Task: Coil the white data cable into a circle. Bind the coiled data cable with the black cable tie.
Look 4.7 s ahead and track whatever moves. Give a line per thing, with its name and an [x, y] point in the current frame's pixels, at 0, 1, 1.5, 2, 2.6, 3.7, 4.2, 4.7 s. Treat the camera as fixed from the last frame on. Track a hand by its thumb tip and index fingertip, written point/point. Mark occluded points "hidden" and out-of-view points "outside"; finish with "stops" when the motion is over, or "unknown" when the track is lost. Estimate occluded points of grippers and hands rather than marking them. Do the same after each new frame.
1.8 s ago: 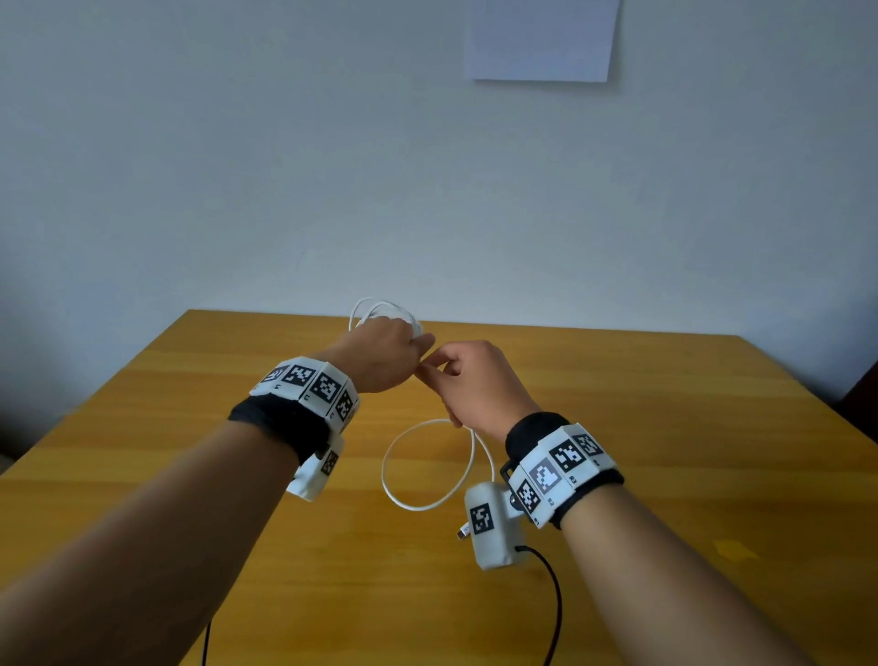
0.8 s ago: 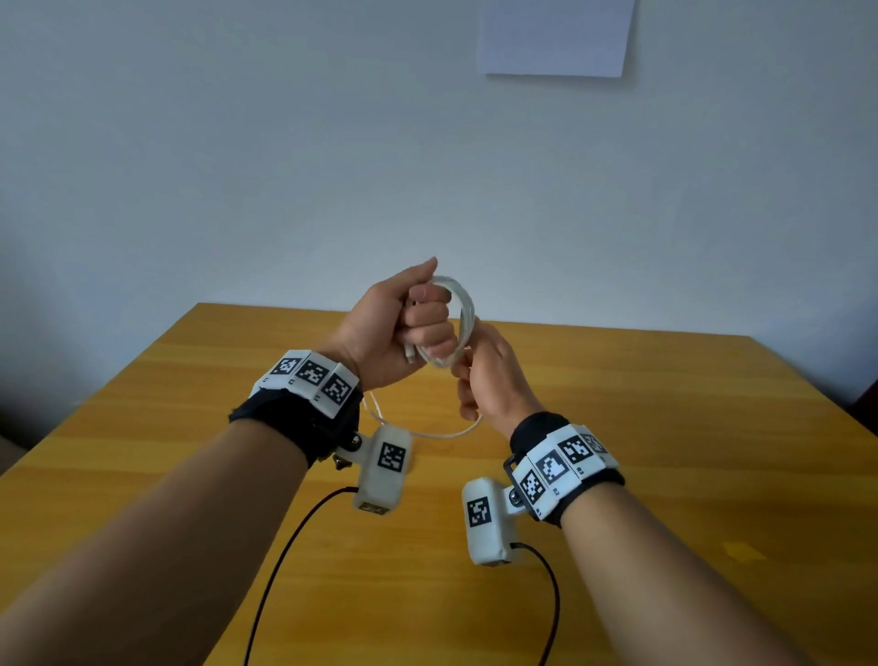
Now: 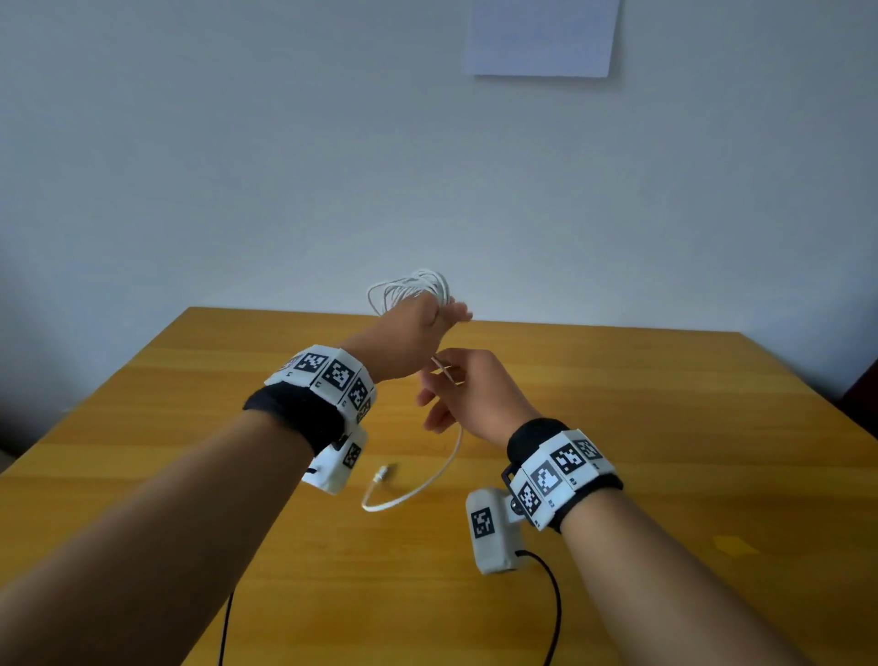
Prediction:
white data cable: [412, 287] [347, 348] [423, 367] [386, 308] [402, 356] [454, 383] [464, 381] [469, 366]
left hand: [463, 303]/[458, 336] [411, 368]/[351, 389] [421, 318]/[379, 345] [422, 289]/[415, 331] [444, 356]/[417, 396] [453, 331]/[454, 371] [455, 340]/[451, 373] [461, 324]/[456, 356]
right hand: [428, 374]/[421, 377] [455, 364]/[457, 377] [453, 350]/[443, 369] [414, 403]/[395, 394] [435, 375]/[441, 378] [464, 366]/[455, 354] [479, 349]/[484, 345] [533, 445]/[537, 439]

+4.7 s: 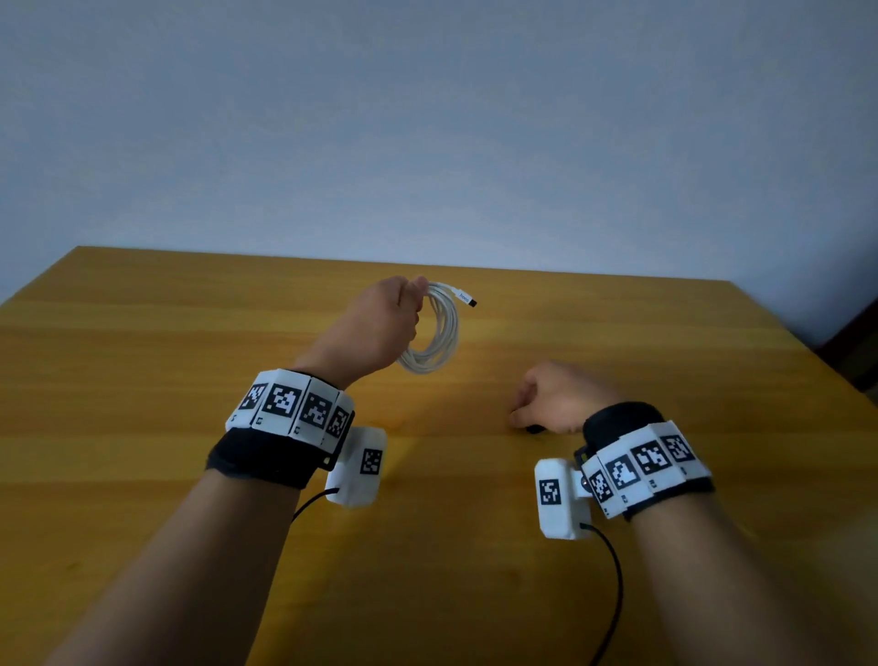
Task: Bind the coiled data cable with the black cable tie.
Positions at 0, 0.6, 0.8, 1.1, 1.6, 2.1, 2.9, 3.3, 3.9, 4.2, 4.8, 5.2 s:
white data cable: [431, 328] [402, 285] [394, 278] [394, 277] [403, 304] [417, 311] [396, 299] [395, 299] [406, 293] stops
black cable tie: [535, 428] [469, 296] [445, 270] [422, 261] [419, 254] [423, 246] [385, 250] [373, 234] [387, 238] stops
left hand: [421, 273]/[414, 315] [389, 231]/[383, 274] [381, 228]/[376, 270] [385, 227]/[368, 267] [402, 224]/[400, 274] [421, 255]/[412, 293] [396, 228]/[380, 280] [391, 226]/[381, 281] [405, 229]/[391, 281] [407, 227]/[395, 273] [407, 223]/[396, 256] [411, 225]/[399, 265]
right hand: [508, 419]/[512, 411] [462, 266]/[478, 270] [439, 252]/[461, 251] [421, 264]/[443, 247] [419, 264]/[445, 245] [427, 252]/[454, 244] [396, 300]/[406, 283] [394, 287]/[409, 271] [402, 283]/[416, 236] [405, 281]/[403, 246] [398, 272]/[409, 252] [396, 267]/[412, 254]

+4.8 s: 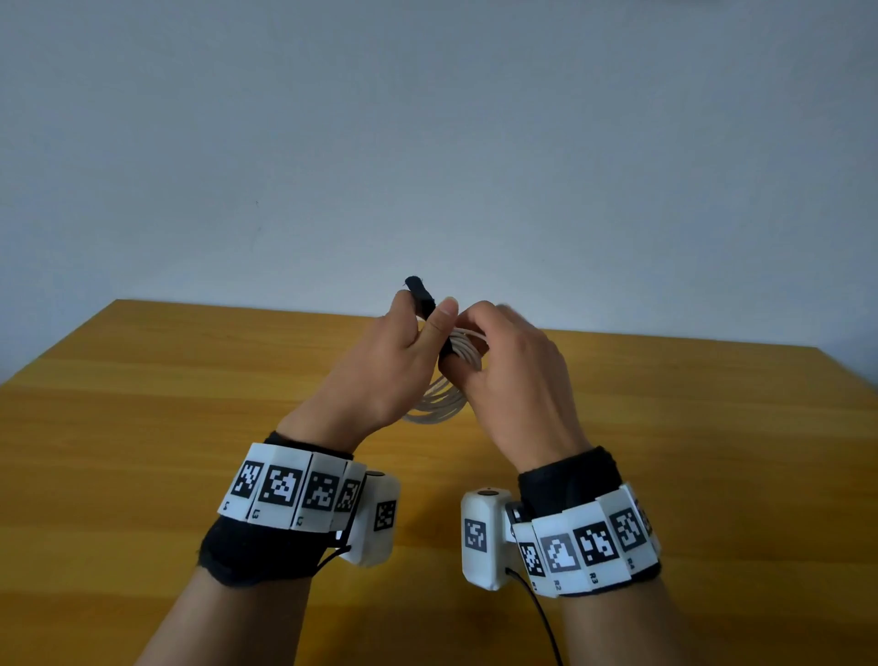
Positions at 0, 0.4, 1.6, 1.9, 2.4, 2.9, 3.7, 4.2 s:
black cable tie: [428, 309] [432, 313] [450, 326] [454, 319] [451, 325] [447, 334] [452, 339] [444, 333]
left hand: [453, 298]/[438, 332] [458, 300]/[441, 343] [442, 283]/[433, 325] [441, 281]/[448, 343] [458, 344]/[451, 358] [443, 339]/[455, 372] [468, 355]/[460, 347] [449, 335]/[453, 354]
right hand: [439, 350]/[452, 326] [437, 344]/[456, 329] [440, 345]/[454, 314] [451, 332]/[465, 308] [455, 332]/[465, 311] [454, 338]/[460, 313] [463, 338]/[457, 321] [464, 337]/[448, 314]

